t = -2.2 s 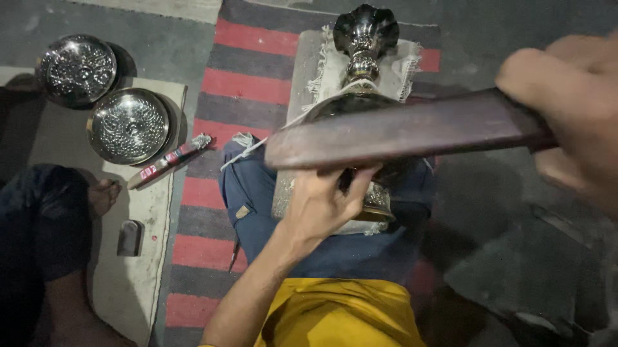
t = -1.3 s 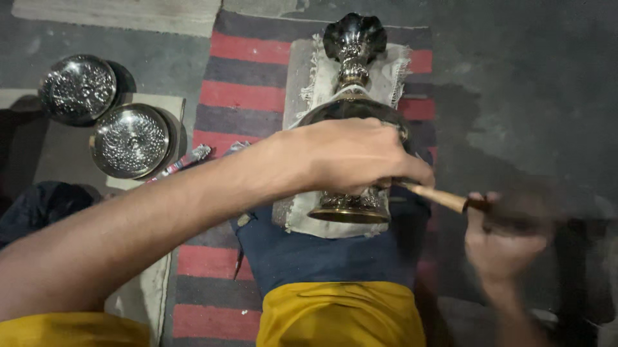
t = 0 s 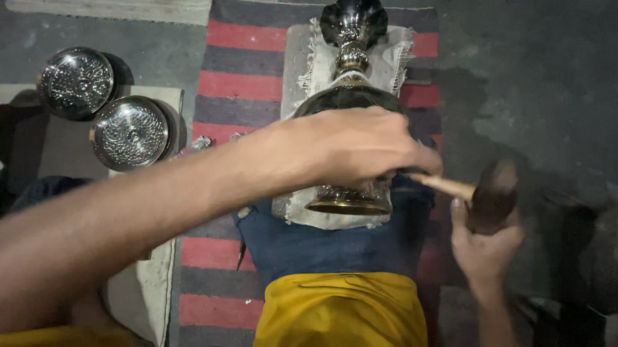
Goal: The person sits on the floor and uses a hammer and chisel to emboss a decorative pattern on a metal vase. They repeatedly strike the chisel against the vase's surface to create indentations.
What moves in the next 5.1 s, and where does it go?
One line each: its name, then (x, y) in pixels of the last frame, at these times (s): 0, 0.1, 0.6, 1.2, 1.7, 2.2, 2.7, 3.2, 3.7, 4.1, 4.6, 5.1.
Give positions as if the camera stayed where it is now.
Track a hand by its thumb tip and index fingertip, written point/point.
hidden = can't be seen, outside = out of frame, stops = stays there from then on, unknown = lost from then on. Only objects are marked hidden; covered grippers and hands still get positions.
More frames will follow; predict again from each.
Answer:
dark wooden mallet bar: (493, 198) (517, 179) (558, 69) (530, 96) (488, 192) (536, 177) (510, 173) (578, 182) (599, 195) (588, 196) (485, 138) (492, 135)
wooden-handled chisel: (436, 183) (435, 161) (379, 147) (399, 151) (425, 181) (437, 179) (430, 169) (427, 164) (429, 172) (430, 177) (250, 73) (346, 127)
left hand: (390, 173)/(431, 170) (392, 164)/(433, 150) (374, 162)/(378, 138) (364, 168)/(390, 143) (381, 169)/(425, 168) (393, 170)/(434, 168) (390, 166)/(427, 154) (391, 166)/(416, 150) (389, 167)/(429, 159) (395, 166)/(430, 160) (279, 71)/(245, 52) (351, 150)/(350, 107)
right hand: (462, 202)/(473, 199) (461, 199)/(473, 199) (530, 133)/(553, 119) (530, 160)/(535, 122) (474, 185)/(485, 191) (463, 191)/(473, 191) (473, 192)/(493, 188) (507, 181)/(529, 176) (534, 187)/(552, 189) (521, 186)/(538, 185) (431, 169)/(435, 155) (452, 160)/(453, 160)

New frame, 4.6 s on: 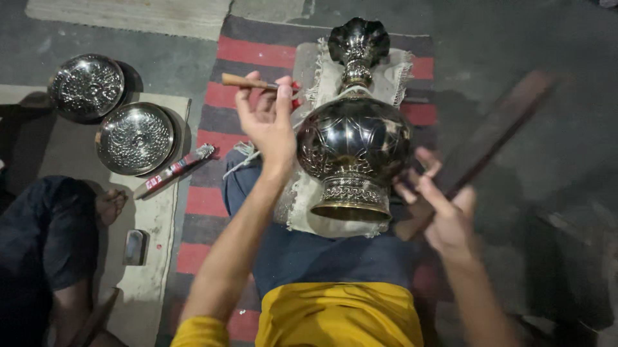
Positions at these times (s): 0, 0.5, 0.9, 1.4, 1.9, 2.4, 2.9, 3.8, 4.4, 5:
dark wooden mallet bar: (478, 154) (484, 152) (524, 115) (447, 119) (427, 136) (440, 120) (512, 102) (496, 52) (481, 6) (412, 43)
wooden-handled chisel: (259, 85) (349, 138) (375, 147) hidden hidden hidden (382, 162) (353, 128) (349, 146) (361, 140)
left hand: (287, 84)/(255, 65) (353, 159)/(353, 119) (364, 166)/(372, 138) (359, 168)/(364, 148) (359, 176)/(359, 160) (367, 175)/(367, 156) (367, 180)/(378, 160) (367, 153)/(354, 116) (367, 162)/(344, 129) (373, 163)/(362, 136)
right hand: (427, 182)/(431, 168) (447, 174)/(448, 174) (514, 156)/(532, 133) (530, 137)/(519, 104) (514, 140)/(483, 92) (518, 178)/(507, 135) (540, 163)/(534, 134) (501, 97)/(488, 73) (478, 72)/(448, 49) (500, 78)/(478, 54)

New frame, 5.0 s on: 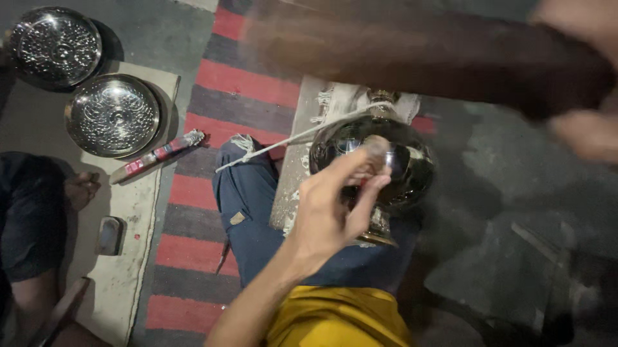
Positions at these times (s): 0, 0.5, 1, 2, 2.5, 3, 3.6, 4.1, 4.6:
dark wooden mallet bar: (435, 56) (523, 169) (559, 287) (549, 295) (554, 314) (573, 236) (482, 127) outside (511, 246)
wooden-handled chisel: (375, 157) (426, 179) (449, 237) (451, 260) (456, 250) (408, 164) (418, 172) (427, 178) (448, 224)
left hand: (383, 182)/(377, 154) (404, 188)/(429, 168) (404, 212)/(453, 227) (404, 229)/(455, 254) (407, 222)/(453, 241) (391, 190)/(415, 155) (392, 185)/(398, 160) (393, 192)/(417, 169) (401, 199)/(449, 205)
right hand: (518, 107)/(502, 80) (520, 192)/(536, 179) (490, 247)/(520, 243) (471, 265)/(499, 270) (488, 262)/(505, 274) (547, 231)/(557, 213) (557, 124)/(563, 116) (547, 177)/(558, 180) (502, 233)/(514, 242)

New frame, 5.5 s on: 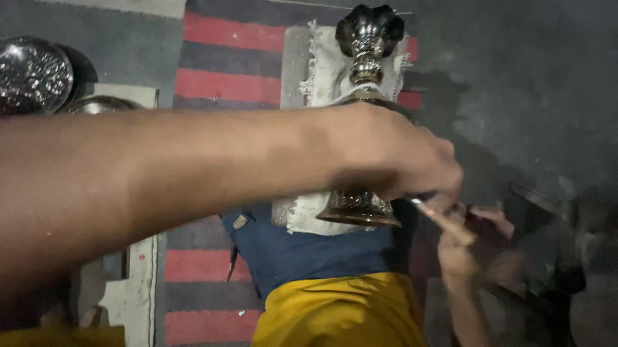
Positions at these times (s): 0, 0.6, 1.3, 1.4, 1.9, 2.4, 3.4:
dark wooden mallet bar: (497, 246) (551, 268) (575, 158) (590, 140) (506, 71) (562, 188) (526, 214)
wooden-handled chisel: (441, 220) (448, 219) (376, 151) (376, 155) (392, 152) (434, 183) (449, 207)
left hand: (403, 196)/(442, 209) (412, 195)/(456, 207) (383, 170)/(386, 138) (381, 171)/(381, 143) (377, 171)/(384, 148) (381, 180)/(429, 171) (400, 194)/(447, 200)
right hand: (449, 214)/(472, 212) (469, 217)/(483, 228) (520, 166)/(523, 162) (557, 126)/(542, 134) (542, 128)/(560, 118) (499, 185)/(518, 189) (445, 206)/(454, 207)

